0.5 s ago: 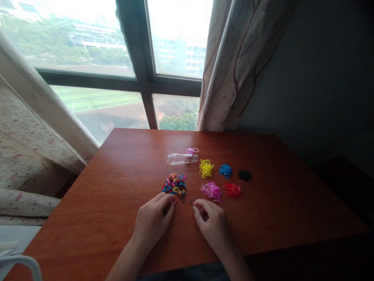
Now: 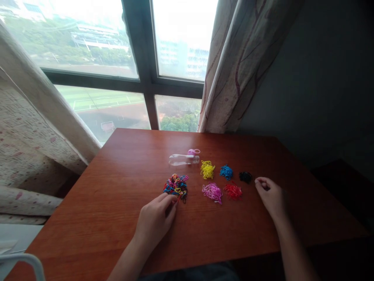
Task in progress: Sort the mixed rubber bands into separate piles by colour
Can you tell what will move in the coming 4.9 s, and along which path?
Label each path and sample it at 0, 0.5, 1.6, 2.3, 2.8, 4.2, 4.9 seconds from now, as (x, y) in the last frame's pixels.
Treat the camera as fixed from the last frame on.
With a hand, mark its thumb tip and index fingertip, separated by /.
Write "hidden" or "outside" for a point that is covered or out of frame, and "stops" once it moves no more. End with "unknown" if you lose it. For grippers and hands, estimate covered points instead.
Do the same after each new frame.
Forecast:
pink rubber band: hidden hidden (173, 199) (173, 201) (210, 190) hidden hidden
left hand: (175, 203)/(177, 204) (175, 203)/(178, 204) (169, 203)/(170, 204) (169, 205)/(170, 206) (206, 192)/(206, 194) (173, 207)/(176, 206) (173, 207)/(176, 207)
right hand: (256, 181)/(256, 182) (250, 182)/(249, 183) (205, 209)/(200, 211) (204, 210)/(200, 211) (203, 217)/(200, 222) (187, 207)/(187, 206) (188, 208)/(185, 211)

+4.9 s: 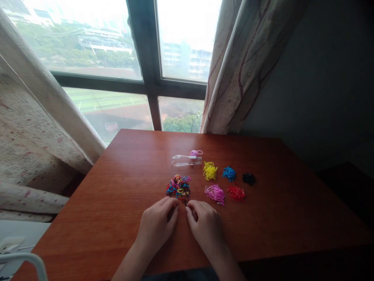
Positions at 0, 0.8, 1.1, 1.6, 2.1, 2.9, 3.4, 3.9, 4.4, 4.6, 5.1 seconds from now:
black rubber band: (186, 204) (216, 202) (254, 184) hidden hidden hidden hidden hidden hidden hidden hidden
yellow rubber band: hidden hidden hidden hidden hidden hidden (180, 190) (188, 186) (211, 162) (207, 165) hidden
left hand: (176, 207)/(179, 208) (176, 207)/(179, 208) (176, 207)/(179, 209) (176, 208)/(179, 210) (176, 207)/(179, 208) (175, 200)/(178, 199) (176, 194)/(178, 191) (184, 189)/(185, 188) (211, 164)/(211, 162) (206, 167)/(208, 166) (176, 195)/(179, 194)
right hand: (191, 208)/(188, 211) (220, 206)/(217, 206) (257, 185)/(257, 186) (256, 181)/(255, 181) (203, 210)/(198, 210) (200, 212)/(194, 214) stops

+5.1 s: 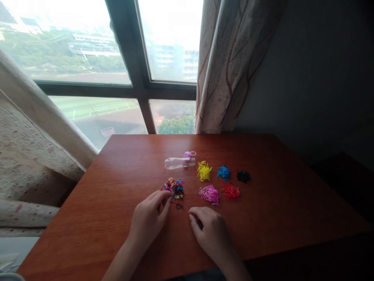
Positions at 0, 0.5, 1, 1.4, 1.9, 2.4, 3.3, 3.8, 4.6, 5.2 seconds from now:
pink rubber band: hidden hidden hidden (183, 200) (183, 205) (203, 201) hidden hidden hidden hidden
left hand: (169, 200)/(172, 198) (165, 209)/(169, 208) (165, 209)/(170, 208) (166, 210)/(170, 208) (166, 210)/(170, 208) (167, 210)/(170, 209) (168, 210)/(171, 209) (162, 206)/(165, 205) (168, 210)/(170, 211) (165, 207)/(168, 207)
right hand: (194, 216)/(188, 218) (193, 213)/(187, 215) (187, 204)/(186, 206) (188, 203)/(186, 205) (190, 206)/(187, 210) (208, 206)/(206, 206) (195, 213)/(190, 212) (192, 215)/(186, 215) stops

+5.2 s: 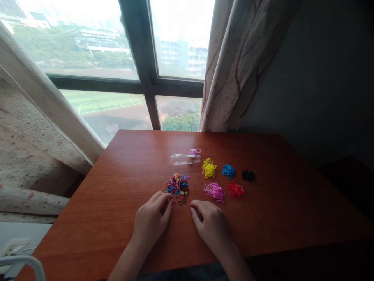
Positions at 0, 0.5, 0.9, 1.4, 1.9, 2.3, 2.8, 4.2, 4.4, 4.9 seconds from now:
black rubber band: (182, 202) (182, 203) (202, 198) (252, 177) hidden hidden hidden hidden hidden hidden
red rubber band: hidden hidden hidden hidden hidden (171, 201) (173, 201) (179, 200) (204, 190) (238, 184)
left hand: (171, 201)/(173, 201) (171, 202)/(173, 201) (171, 203)/(174, 202) (172, 203)/(174, 202) (171, 203)/(175, 202) (165, 197)/(166, 197) (168, 201)/(171, 201) (176, 203)/(176, 205) (199, 192)/(201, 194) (236, 186)/(237, 184)
right hand: (195, 209)/(190, 208) (189, 204)/(186, 206) (209, 200)/(205, 200) (255, 174)/(255, 176) (241, 185)/(241, 186) (205, 206)/(201, 208) (205, 206)/(201, 209) (205, 207)/(201, 209) (205, 207)/(202, 211) (210, 211)/(204, 210)

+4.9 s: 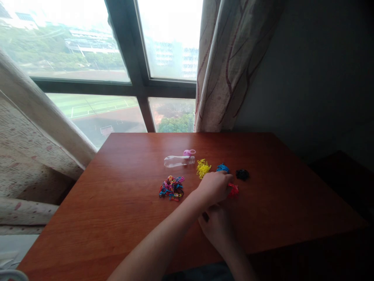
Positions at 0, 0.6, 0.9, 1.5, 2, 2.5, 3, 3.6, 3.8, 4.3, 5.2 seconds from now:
left hand: (230, 186)/(232, 183) (179, 194)/(182, 195) (165, 194)/(166, 192) (166, 199)/(169, 195) (170, 201)/(173, 199) (162, 203)/(165, 198) (164, 204)/(168, 201) (165, 204)/(169, 200) (164, 204)/(168, 200) (164, 204)/(169, 199) (169, 209)/(172, 208)
right hand: (205, 212)/(199, 212) (200, 208)/(195, 210) (200, 208)/(195, 211) (200, 209)/(195, 211) (200, 209)/(196, 211) (200, 208)/(195, 211) (191, 203)/(188, 202) (185, 200)/(182, 201) (184, 200)/(181, 203) (182, 206)/(178, 207) (183, 204)/(178, 205)

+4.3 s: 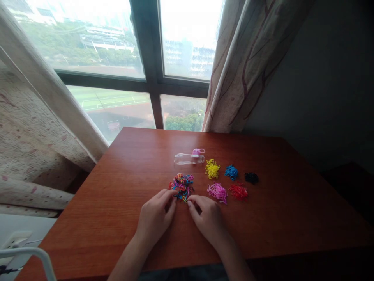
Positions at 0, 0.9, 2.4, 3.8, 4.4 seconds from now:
yellow rubber band: (185, 198) (185, 201) (209, 169) hidden hidden
black rubber band: hidden (188, 200) (191, 206) (203, 200) (257, 178)
left hand: (174, 199)/(178, 195) (179, 205)/(181, 204) (207, 171)/(206, 172) (178, 195)/(181, 194) (179, 198)/(183, 196)
right hand: (191, 202)/(187, 204) (192, 201)/(187, 202) (195, 210)/(191, 211) (204, 202)/(200, 207) (260, 178)/(259, 179)

